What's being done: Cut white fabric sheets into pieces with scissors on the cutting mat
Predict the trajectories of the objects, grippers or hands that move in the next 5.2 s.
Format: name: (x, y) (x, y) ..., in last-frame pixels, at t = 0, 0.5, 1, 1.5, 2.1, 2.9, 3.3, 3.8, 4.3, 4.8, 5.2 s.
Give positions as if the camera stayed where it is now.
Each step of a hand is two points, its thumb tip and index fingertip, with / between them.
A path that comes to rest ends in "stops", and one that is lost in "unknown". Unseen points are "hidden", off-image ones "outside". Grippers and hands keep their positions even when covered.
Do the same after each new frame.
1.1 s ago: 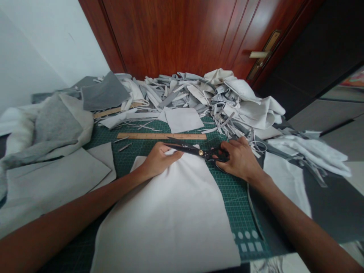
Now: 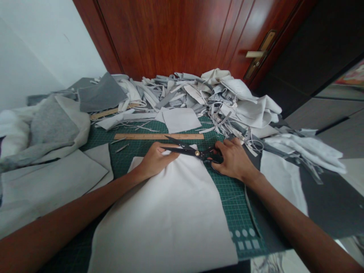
left hand: (181, 151)/(183, 151) (180, 151)/(183, 151) (182, 151)/(183, 150) (181, 151)/(183, 152) (182, 156)/(186, 154) (183, 159)/(186, 158) (182, 158)/(187, 157) (183, 158)/(186, 157) (184, 160)/(184, 164) stops

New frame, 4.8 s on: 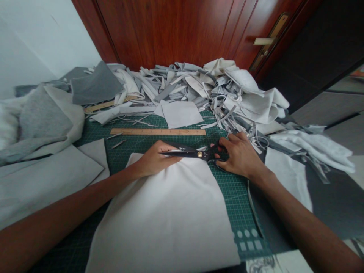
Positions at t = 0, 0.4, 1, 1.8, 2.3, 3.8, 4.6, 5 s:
black tailor scissors: (200, 154) (200, 153) (200, 153) (200, 152) (200, 153) (205, 147) (209, 143) (209, 143)
left hand: (185, 158)/(182, 164) (184, 158)/(184, 162) (183, 158)/(186, 158) (184, 156)/(186, 155) (185, 158)/(188, 158) (177, 140)/(178, 141) (173, 134)/(169, 139) (171, 132)/(163, 138)
right hand: (217, 155)/(220, 151) (218, 154)/(220, 150) (218, 153)/(221, 150) (218, 152)/(221, 150) (217, 154)/(222, 152) (218, 149)/(223, 145) (220, 146)/(228, 145) (221, 146)/(228, 145)

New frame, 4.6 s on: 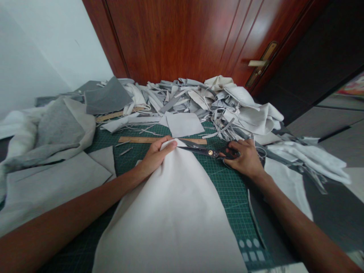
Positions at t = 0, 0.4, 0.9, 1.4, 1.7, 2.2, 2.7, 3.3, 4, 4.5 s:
black tailor scissors: (210, 152) (211, 152) (210, 152) (210, 152) (209, 152) (209, 153) (209, 154) (212, 152) (213, 148) (214, 143)
left hand: (179, 143)/(174, 148) (177, 141)/(169, 147) (179, 142)/(172, 145) (179, 141)/(176, 143) (183, 145)/(182, 142) (184, 147)/(184, 144) (185, 147)/(183, 144) (186, 149)/(184, 142) (178, 139)/(181, 137) (181, 143)/(183, 137)
right hand: (221, 155)/(229, 154) (222, 155)/(229, 155) (221, 155)/(230, 156) (221, 155)/(232, 158) (220, 154)/(232, 158) (220, 155)/(232, 157) (221, 154)/(232, 157) (227, 153)/(231, 153) (229, 149)/(233, 149) (228, 149)/(232, 148)

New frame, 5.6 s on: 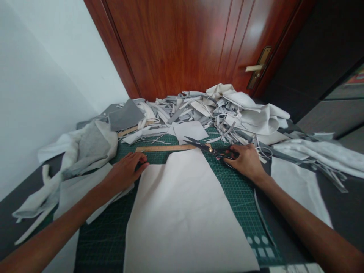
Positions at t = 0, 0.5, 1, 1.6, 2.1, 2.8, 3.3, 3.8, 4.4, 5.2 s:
black tailor scissors: (210, 149) (210, 152) (213, 151) (200, 165) (203, 169) (202, 173) (201, 173) (201, 173) (203, 166) (204, 171)
large white fabric sheet: (184, 215) (184, 215) (184, 211) (184, 215) (189, 221) stops
left hand: (148, 164)/(145, 164) (128, 155)/(129, 161) (148, 166)/(146, 172) (156, 160)/(154, 164) (179, 172)/(182, 171) (178, 175)/(183, 172) (178, 175)/(183, 173) (178, 174)/(182, 173) (179, 170)/(180, 174) (178, 174)/(180, 174)
right hand: (222, 157)/(229, 156) (222, 160)/(225, 158) (218, 164)/(225, 164) (215, 170)/(217, 167) (217, 171)/(220, 167) (214, 171)/(219, 169) (214, 171)/(219, 170) (214, 171)/(220, 170) stops

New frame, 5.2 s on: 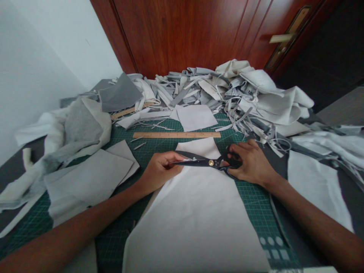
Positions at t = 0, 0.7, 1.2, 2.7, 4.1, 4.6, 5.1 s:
black tailor scissors: (211, 162) (210, 165) (210, 165) (256, 118) (218, 157) stops
left hand: (184, 166)/(186, 165) (183, 170)/(188, 166) (182, 169)/(187, 168) (181, 156)/(173, 166) (182, 157)/(172, 164) (182, 158)/(175, 164) (183, 159)/(178, 165)
right hand: (226, 163)/(232, 160) (225, 162)/(232, 161) (226, 163)/(232, 161) (244, 137)/(255, 149) (233, 159)/(240, 158) stops

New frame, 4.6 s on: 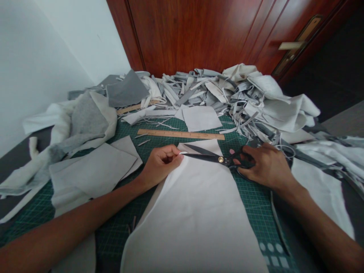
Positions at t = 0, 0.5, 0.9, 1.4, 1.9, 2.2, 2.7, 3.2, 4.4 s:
black tailor scissors: (221, 160) (220, 160) (218, 160) (217, 161) (216, 161) (217, 162) (225, 143) (284, 121) (224, 160)
left hand: (186, 157)/(179, 163) (187, 158)/(182, 164) (187, 161)/(184, 164) (187, 161)/(183, 165) (187, 161)/(183, 165) (187, 161)/(183, 165) (188, 161)/(183, 166) (188, 159)/(183, 163) (186, 162)/(189, 170)
right hand: (237, 160)/(244, 160) (236, 161)/(243, 159) (237, 160)/(244, 159) (238, 158)/(243, 159) (238, 159)/(244, 161) (238, 158)/(246, 163) (233, 158)/(245, 167) (263, 135)/(261, 149) (240, 156)/(247, 153)

